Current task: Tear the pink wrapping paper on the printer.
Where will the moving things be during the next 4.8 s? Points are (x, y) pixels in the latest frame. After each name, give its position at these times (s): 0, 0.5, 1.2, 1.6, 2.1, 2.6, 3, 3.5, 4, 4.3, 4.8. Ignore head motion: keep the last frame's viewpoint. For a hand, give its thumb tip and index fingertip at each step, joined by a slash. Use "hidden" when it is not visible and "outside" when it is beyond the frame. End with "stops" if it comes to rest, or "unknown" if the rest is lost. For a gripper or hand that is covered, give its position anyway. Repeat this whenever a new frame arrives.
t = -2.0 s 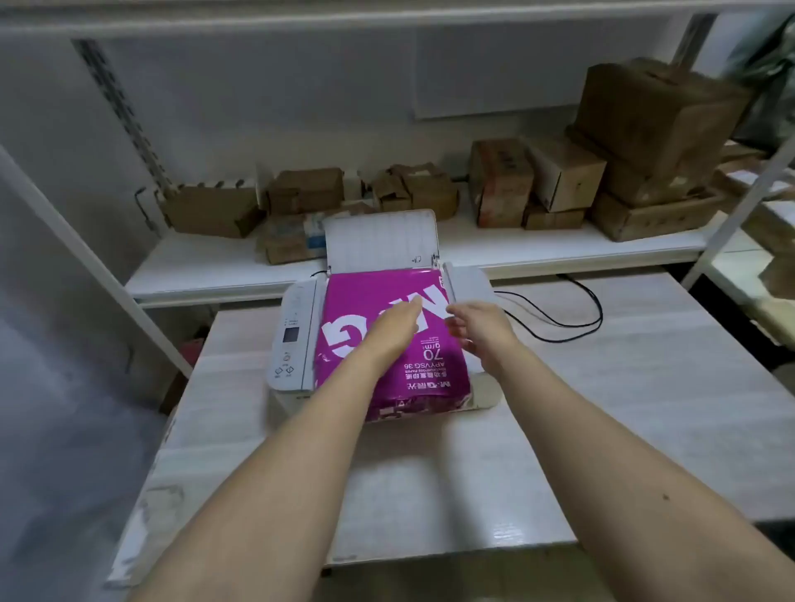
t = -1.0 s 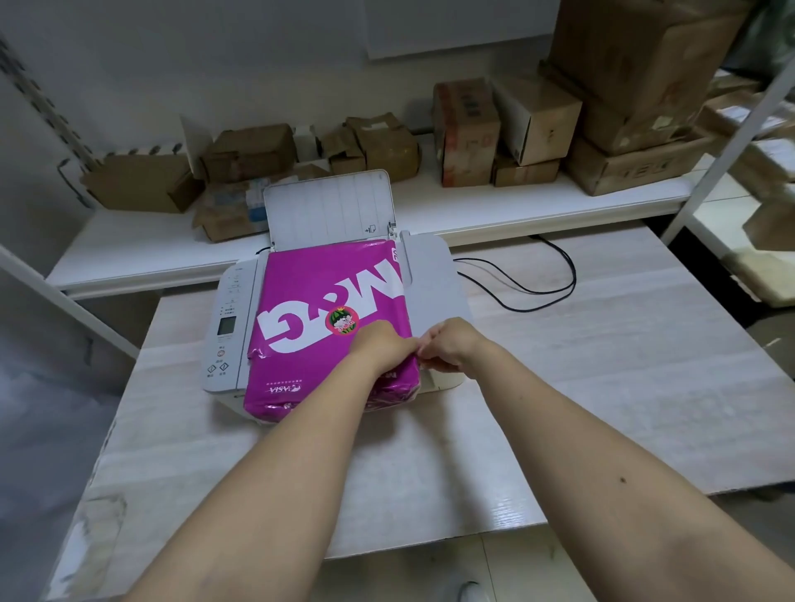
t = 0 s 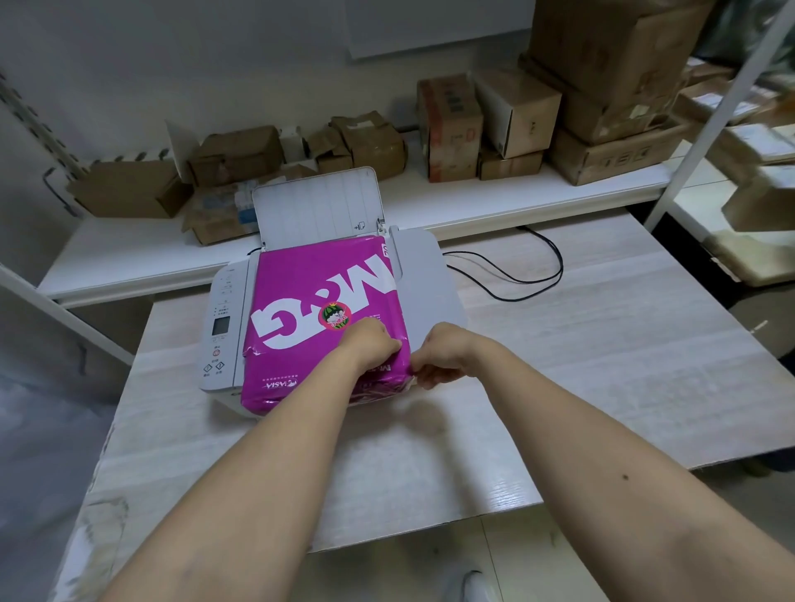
left hand: (395, 342)/(381, 352) (392, 348)/(379, 353) (400, 346)/(382, 353) (406, 346)/(380, 352) (405, 351)/(383, 359) (404, 362)/(379, 369) (402, 363)/(380, 365) (391, 377)/(387, 412) (395, 394)/(403, 402) (393, 404)/(406, 409) (395, 409)/(401, 429)
right hand: (413, 370)/(416, 375) (408, 358)/(418, 361) (415, 355)/(420, 362) (431, 378)/(431, 379) (405, 381)/(409, 375) (431, 380)/(430, 390) (416, 419)/(422, 422) (409, 422)/(421, 431) (434, 374)/(433, 352) (392, 373)/(391, 371) (389, 359)/(393, 364)

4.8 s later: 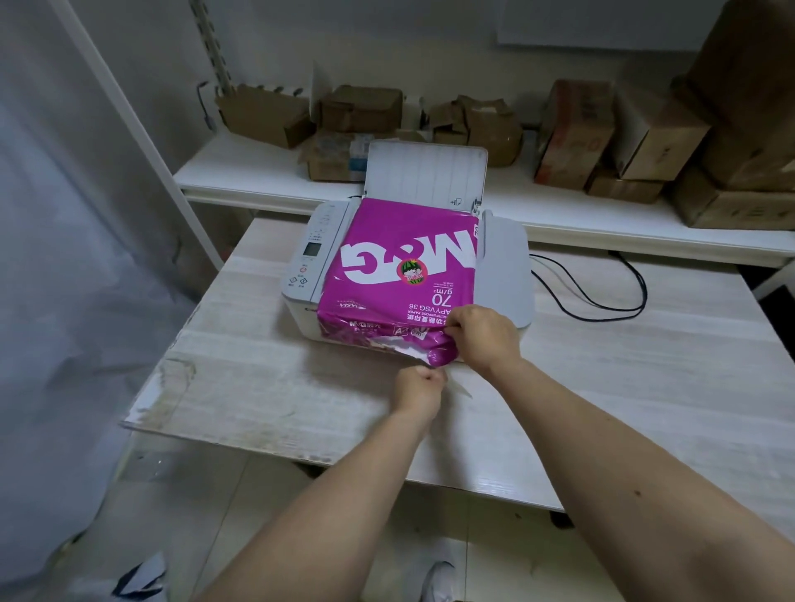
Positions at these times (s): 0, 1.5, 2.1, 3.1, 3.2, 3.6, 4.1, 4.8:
strip of clear tape: (455, 386) (443, 375) (393, 366) (319, 358) (317, 357) (298, 357) (258, 359) (246, 364)
left hand: (443, 369)/(444, 386) (432, 368)/(441, 370) (358, 379)/(372, 372) (247, 374)/(276, 359) (251, 368)/(274, 357) (260, 362)/(247, 368) (201, 363)/(188, 372) (204, 386)/(170, 375)
right hand: (452, 323)/(453, 329) (445, 357)/(446, 331) (447, 349)/(444, 326) (414, 344)/(418, 336) (399, 350)/(408, 329) (370, 329)/(368, 314) (377, 326)/(376, 320) (356, 325)/(364, 308)

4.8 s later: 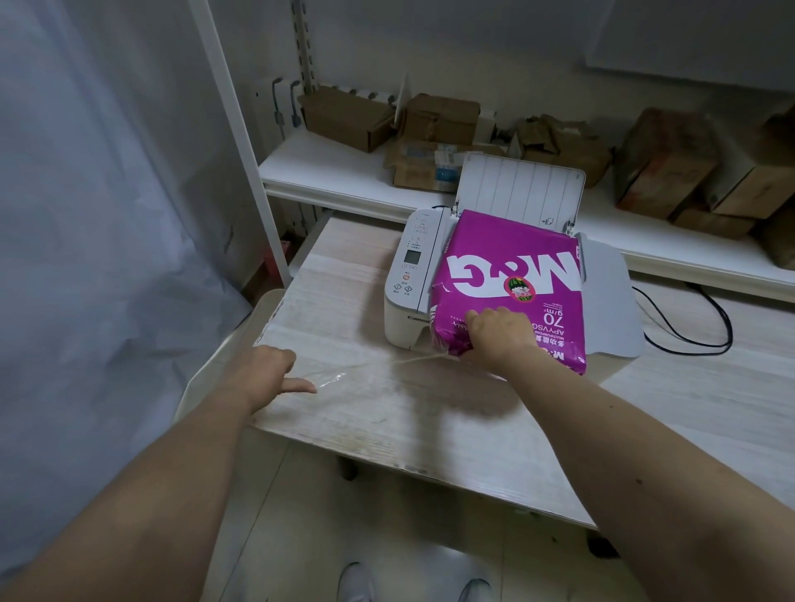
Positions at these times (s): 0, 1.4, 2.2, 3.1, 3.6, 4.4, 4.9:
strip of clear tape: (363, 369) (446, 354) (408, 344) (387, 338) (378, 347) (378, 347) hidden
left hand: (318, 387)/(282, 372) (441, 354)/(426, 353) (397, 342)/(365, 342) (360, 329)/(360, 317) (479, 350)/(469, 354) (470, 327)/(490, 336) (477, 328)/(478, 314)
right hand: (470, 340)/(477, 322) (460, 335)/(465, 330) (460, 344)/(468, 332) (508, 393)/(501, 394) (503, 411)/(495, 402) (552, 370)/(552, 366) (527, 361)/(531, 340)

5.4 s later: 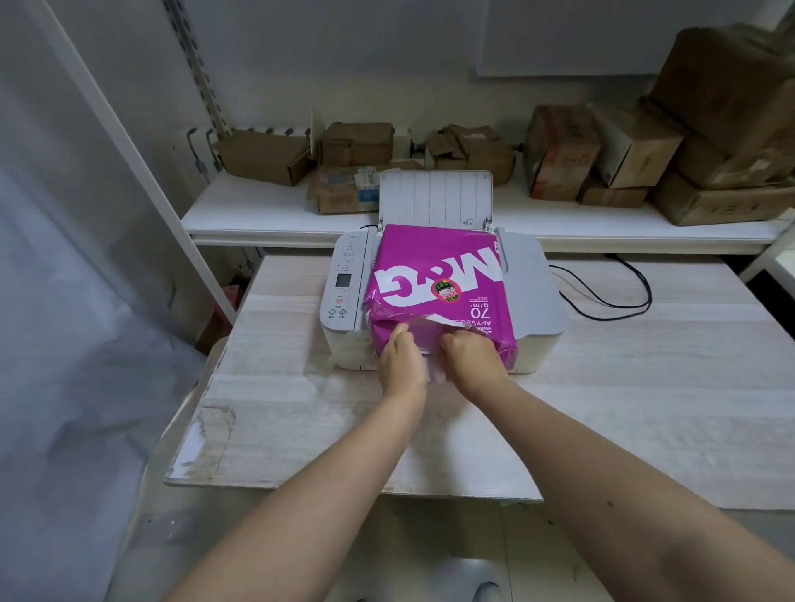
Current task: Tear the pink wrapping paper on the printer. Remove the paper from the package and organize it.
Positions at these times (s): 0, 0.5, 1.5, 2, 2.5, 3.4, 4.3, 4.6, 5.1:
pink paper package: (440, 292) (438, 292) (438, 291) (440, 291) (440, 289) (437, 337) stops
stack of white paper sheets: hidden hidden hidden hidden (416, 345) (459, 322) (429, 190) (458, 174) (453, 183)
left hand: (407, 330)/(413, 321) (404, 335)/(411, 330) (402, 335)/(421, 337) (398, 330)/(426, 331) (388, 309)/(439, 317) (411, 316)/(438, 326) (397, 161)/(411, 163) (398, 186)/(412, 176) (412, 201)/(414, 201)
right hand: (458, 353)/(448, 350) (460, 345)/(453, 343) (448, 347)/(447, 345) (449, 344)/(443, 344) (477, 394)/(468, 384) (462, 266)/(473, 287) (505, 201)/(490, 232) (506, 182)/(500, 168) (495, 187)/(488, 177)

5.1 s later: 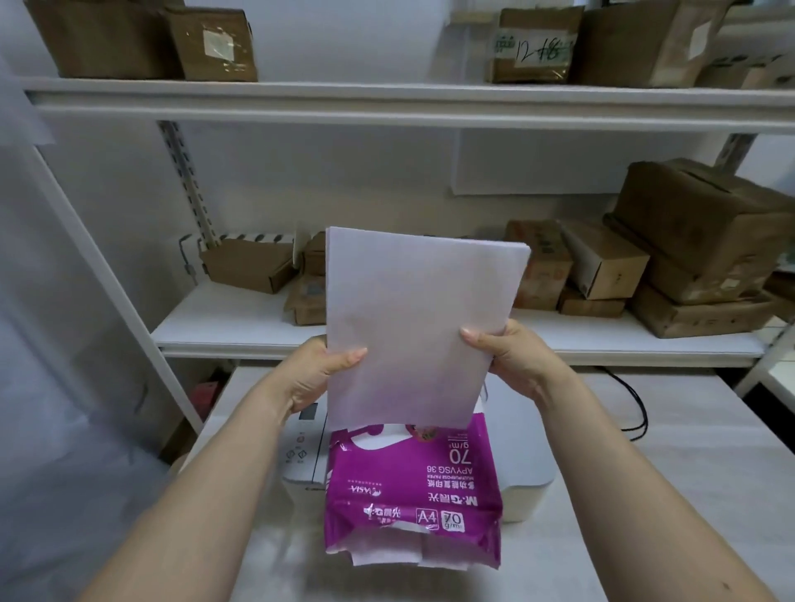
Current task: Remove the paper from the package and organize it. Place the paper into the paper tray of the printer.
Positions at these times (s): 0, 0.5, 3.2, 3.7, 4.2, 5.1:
pink paper package: (412, 465) (412, 465) (485, 539) (589, 403) (565, 441) (607, 435)
stack of white paper sheets: (416, 329) (402, 316) (493, 433) (640, 477) (620, 514) (491, 313)
left hand: (371, 350)/(376, 344) (368, 328)/(371, 333) (454, 413)/(440, 408) (589, 429)/(582, 428) (574, 483)/(564, 481) (447, 316)/(448, 318)
right hand: (460, 333)/(452, 323) (443, 317)/(433, 321) (545, 423)/(547, 420) (687, 478)/(695, 478) (663, 507)/(669, 508) (530, 317)/(527, 310)

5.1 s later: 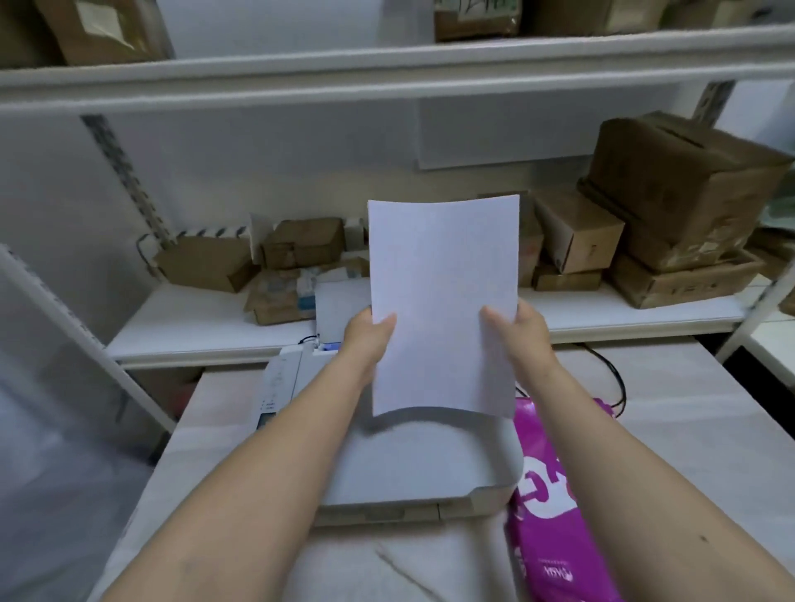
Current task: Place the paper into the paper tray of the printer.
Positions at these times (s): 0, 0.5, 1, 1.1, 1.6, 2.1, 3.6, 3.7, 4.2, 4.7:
stack of white paper sheets: (443, 307) (366, 334) (377, 321) (374, 302) (366, 243) (372, 270) (383, 268) (381, 271) (372, 290) (371, 301)
left hand: (396, 314)/(399, 314) (328, 364)/(333, 347) (340, 347)/(343, 342) (336, 326)/(338, 324) (338, 268)/(338, 270) (342, 290)/(345, 288) (340, 278)/(343, 276) (339, 281)/(342, 280) (340, 305)/(338, 302) (335, 310)/(329, 315)
right hand: (485, 308)/(482, 300) (407, 357)/(398, 344) (409, 347)/(405, 333) (406, 326)/(402, 315) (395, 262)/(393, 254) (401, 279)/(402, 274) (411, 285)/(411, 279) (408, 286)/(409, 280) (397, 302)/(398, 302) (411, 314)/(420, 317)

